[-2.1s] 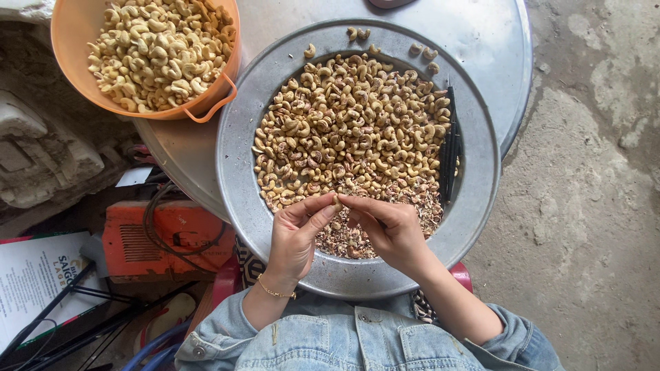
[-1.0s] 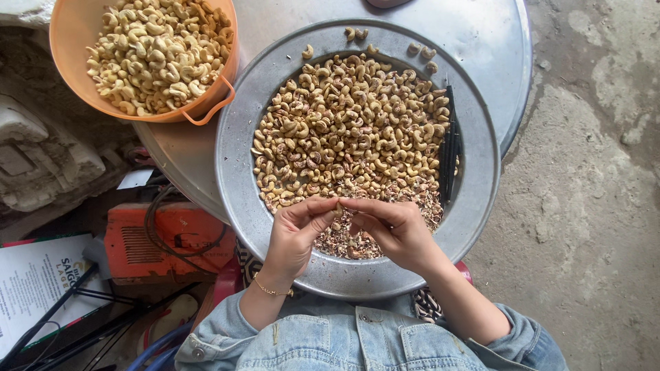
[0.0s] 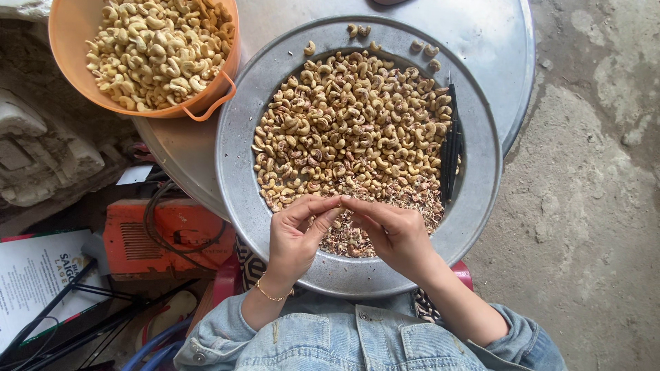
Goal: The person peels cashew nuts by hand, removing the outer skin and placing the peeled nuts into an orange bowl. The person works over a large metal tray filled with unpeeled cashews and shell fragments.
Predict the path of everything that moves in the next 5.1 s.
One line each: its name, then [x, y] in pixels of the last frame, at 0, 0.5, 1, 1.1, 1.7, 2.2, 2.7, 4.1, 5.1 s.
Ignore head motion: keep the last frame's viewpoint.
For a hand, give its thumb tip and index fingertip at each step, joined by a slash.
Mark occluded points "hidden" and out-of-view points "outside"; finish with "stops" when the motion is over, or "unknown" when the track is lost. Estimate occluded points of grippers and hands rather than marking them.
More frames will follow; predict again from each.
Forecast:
cashew nut: [341, 205] [180, 85] hidden hidden hidden hidden hidden hidden hidden
cashew nut: hidden hidden hidden hidden [327, 203] [331, 211] [337, 215] [337, 214] [333, 210]
left hand: [339, 212]/[340, 199] [187, 94]/[185, 92] [301, 190]/[304, 184] [304, 197]/[304, 190] [322, 207]/[324, 202] [338, 220]/[337, 195] [344, 224]/[343, 201] [341, 225]/[342, 205] [336, 223]/[335, 196]
right hand: [354, 213]/[340, 199] [369, 206]/[355, 186] [364, 214]/[350, 196] [361, 214]/[348, 197] [350, 216]/[332, 202] [351, 222]/[337, 210] [351, 220]/[341, 206] [353, 226]/[338, 203] [350, 223]/[335, 206]

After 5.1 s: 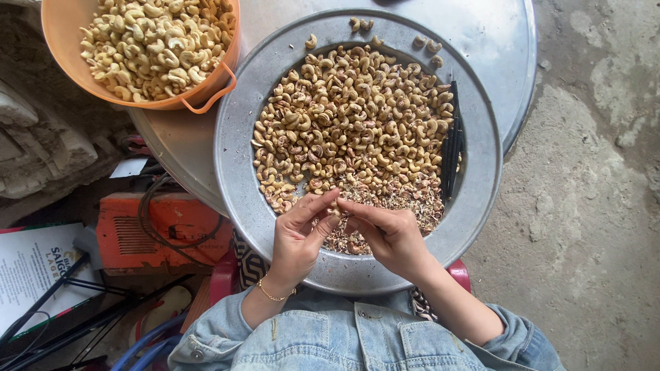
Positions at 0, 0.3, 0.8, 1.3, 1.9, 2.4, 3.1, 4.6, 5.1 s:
left hand: [338, 219]/[337, 192] [337, 219]/[336, 191] [336, 220]/[336, 193] [334, 217]/[337, 190] [335, 217]/[336, 190] [335, 216]/[337, 189] [339, 217]/[337, 191] [333, 217]/[334, 213] [335, 214]/[333, 206]

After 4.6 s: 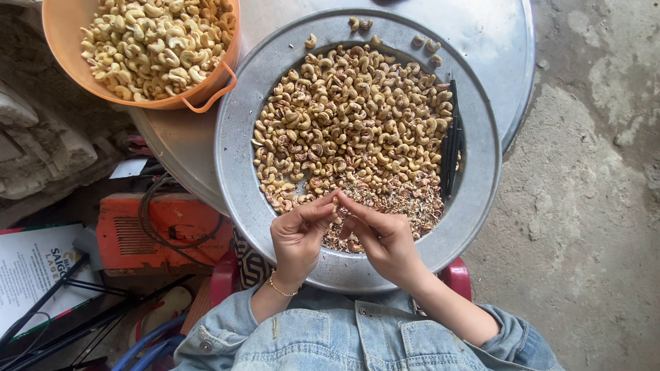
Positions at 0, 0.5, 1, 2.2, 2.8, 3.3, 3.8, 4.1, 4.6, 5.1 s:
cashew nut: [336, 203] [335, 201] [333, 201] [332, 200] [334, 200] [335, 207] [239, 131] hidden hidden hidden
left hand: [333, 215]/[334, 211] [335, 212]/[333, 204] [334, 213]/[329, 204] [331, 211]/[326, 203] [335, 213]/[330, 203] [339, 221]/[316, 182] [244, 139]/[235, 129] [256, 117]/[260, 128] [311, 178]/[311, 179] [329, 209]/[336, 203]
right hand: [348, 222]/[336, 196] [352, 215]/[336, 197] [350, 217]/[336, 194] [346, 217]/[334, 193] [355, 212]/[340, 197] [354, 214]/[333, 198] [372, 197]/[357, 178] [364, 204]/[351, 186] [359, 211]/[345, 194] [349, 221]/[335, 197]

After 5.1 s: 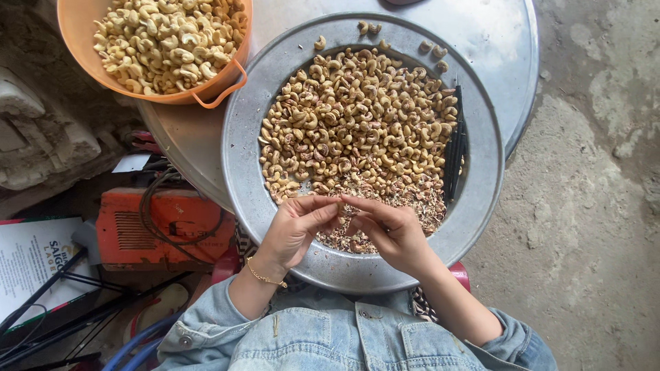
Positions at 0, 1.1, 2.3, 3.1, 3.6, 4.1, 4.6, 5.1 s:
left hand: [334, 208]/[341, 202] [340, 210]/[347, 206] [344, 213]/[353, 209] [342, 208]/[341, 197] [349, 224]/[330, 186] [346, 217]/[328, 197] [347, 215]/[323, 205] [350, 217]/[344, 204]
right hand: [355, 219]/[341, 195] [366, 216]/[344, 206] [367, 214]/[348, 205] [369, 216]/[351, 196] [359, 224]/[349, 196] [358, 217]/[347, 203] [355, 218]/[344, 202] [367, 218]/[350, 206]

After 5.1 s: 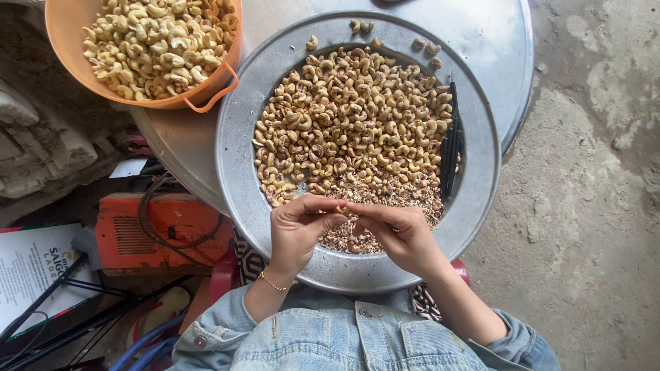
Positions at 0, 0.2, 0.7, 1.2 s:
left hand: [346, 217]/[339, 204] [348, 215]/[338, 202] [342, 215]/[329, 188] [345, 219]/[323, 184]

